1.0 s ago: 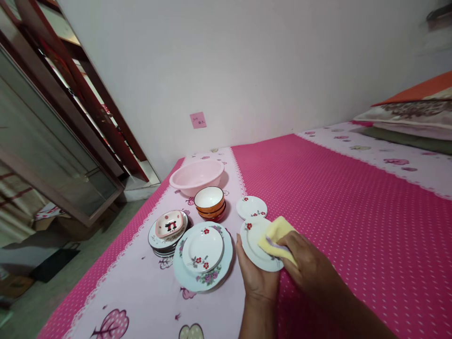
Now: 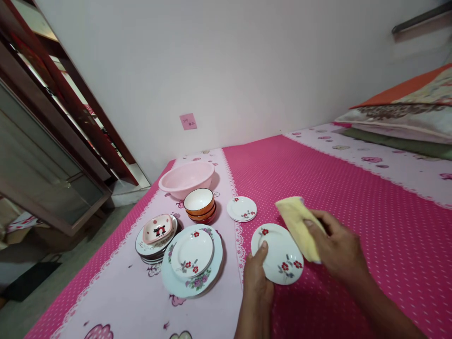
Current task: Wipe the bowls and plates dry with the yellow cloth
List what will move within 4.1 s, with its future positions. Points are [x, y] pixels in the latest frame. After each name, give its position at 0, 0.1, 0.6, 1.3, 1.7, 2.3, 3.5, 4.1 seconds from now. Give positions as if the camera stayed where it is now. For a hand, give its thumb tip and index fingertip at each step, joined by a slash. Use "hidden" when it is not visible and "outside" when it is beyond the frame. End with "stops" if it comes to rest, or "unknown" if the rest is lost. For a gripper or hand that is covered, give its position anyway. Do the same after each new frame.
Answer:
yellow cloth: [299, 227] [308, 227] [298, 234] [305, 269] [291, 273] [329, 296] [295, 293] [333, 301]
small white plate with red flowers: [277, 253] [279, 252] [284, 264] [274, 250] [265, 250] [285, 269] [268, 250] [288, 265]
left hand: [268, 239]/[270, 237] [268, 238]/[269, 237] [271, 238]/[272, 237] [260, 234]/[256, 232] [249, 232]/[246, 233] [273, 240]/[269, 242] [248, 235]/[250, 235] [266, 236]/[269, 240]
right hand: [305, 221]/[300, 217] [314, 219]/[311, 217] [285, 235]/[278, 229] [281, 240]/[275, 234] [273, 244]/[266, 233] [296, 259]/[278, 252] [278, 255]/[264, 250] [301, 261]/[279, 256]

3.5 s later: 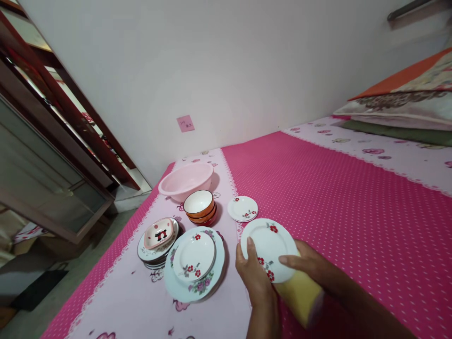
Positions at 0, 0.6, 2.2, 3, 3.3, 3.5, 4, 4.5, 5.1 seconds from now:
yellow cloth: [299, 294] [338, 302] [297, 294] [308, 267] [295, 297] [303, 287] [298, 282] [296, 277] [294, 271]
small white plate with red flowers: [270, 250] [291, 265] [266, 257] [258, 242] [261, 241] [263, 242] [270, 237] [268, 224] [253, 213]
left hand: [250, 236]/[251, 235] [267, 236]/[270, 240] [267, 239]/[280, 255] [238, 237]/[242, 239] [239, 234]/[243, 238] [242, 233]/[246, 239] [253, 234]/[254, 243] unknown
right hand: [280, 255]/[266, 250] [303, 261]/[281, 256] [283, 260]/[284, 263] [267, 273]/[254, 257] [271, 264]/[263, 263] [286, 242]/[274, 238] [286, 236]/[289, 242] [282, 228]/[285, 231] [266, 213]/[266, 216]

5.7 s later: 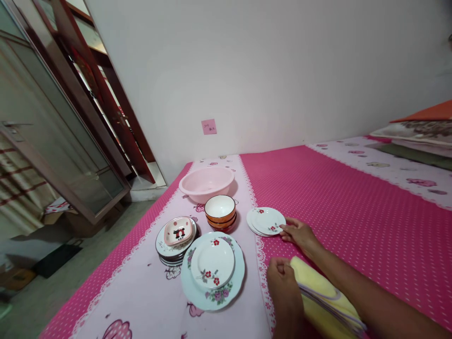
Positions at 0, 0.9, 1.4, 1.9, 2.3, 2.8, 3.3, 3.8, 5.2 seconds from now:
yellow cloth: [325, 299] [321, 303] [309, 302] [319, 310] [312, 322] [308, 321] [318, 335] [315, 334] [308, 317]
left hand: [290, 261]/[290, 267] [272, 258]/[279, 259] unknown
right hand: [280, 220]/[280, 219] [335, 282]/[325, 278] [320, 299]/[317, 282] [348, 323]/[338, 303] [328, 337]/[324, 307] [315, 304]/[308, 298] [323, 322]/[313, 307] [334, 330]/[323, 315] [306, 328]/[296, 297]

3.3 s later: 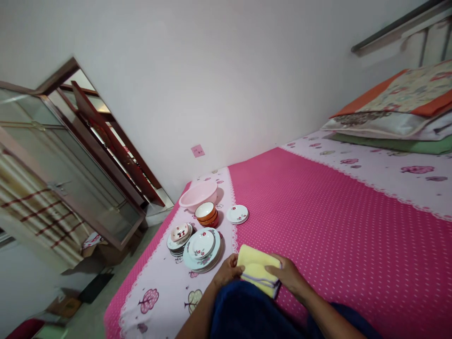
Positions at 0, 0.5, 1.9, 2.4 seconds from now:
left hand: [245, 268]/[246, 261] [244, 264]/[246, 260] [194, 262]/[197, 262] [194, 245]/[192, 247]
right hand: [262, 264]/[262, 259] [264, 264]/[264, 261] [257, 271]/[249, 254] [257, 270]/[249, 255]

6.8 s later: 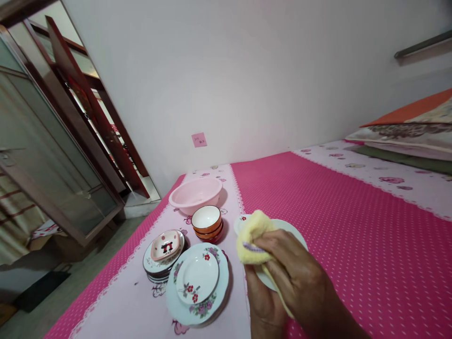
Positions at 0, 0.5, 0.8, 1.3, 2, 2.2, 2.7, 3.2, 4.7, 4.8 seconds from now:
yellow cloth: [256, 239] [284, 265] [249, 255] [318, 236] [319, 260] [307, 277] [339, 300] [309, 296] [261, 245] [272, 235]
small white plate with red flowers: hidden [261, 248] [268, 255] [282, 266] [291, 277] [271, 260] [283, 262] [264, 250] hidden [276, 268]
right hand: [267, 253]/[251, 249] [278, 277]/[267, 279] [255, 271]/[239, 270] [329, 231]/[319, 222] [289, 234]/[287, 237] [282, 235]/[280, 241] [291, 250]/[290, 253] [276, 248]/[270, 246] [268, 259]/[252, 242] [284, 249]/[265, 229]

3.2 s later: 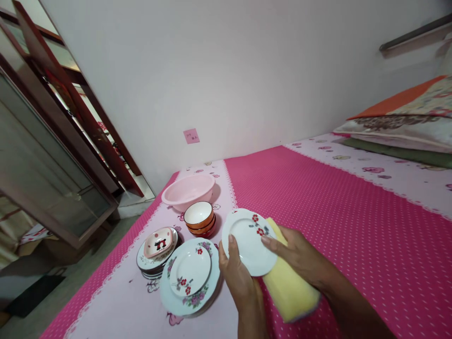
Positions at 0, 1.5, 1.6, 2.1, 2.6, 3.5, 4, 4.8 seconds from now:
yellow cloth: [288, 281] [246, 237] [257, 227] [263, 267] [237, 249] [281, 278] [281, 248] [278, 247]
small white plate with red flowers: [250, 242] hidden [261, 257] [239, 250] [264, 243] [246, 250] [255, 250] [258, 252]
right hand: [259, 239]/[256, 238] [253, 250]/[237, 235] [267, 239]/[250, 222] [263, 265]/[253, 268] [245, 259]/[230, 253] [275, 267]/[267, 270] [284, 242]/[267, 229] [279, 248]/[272, 252]

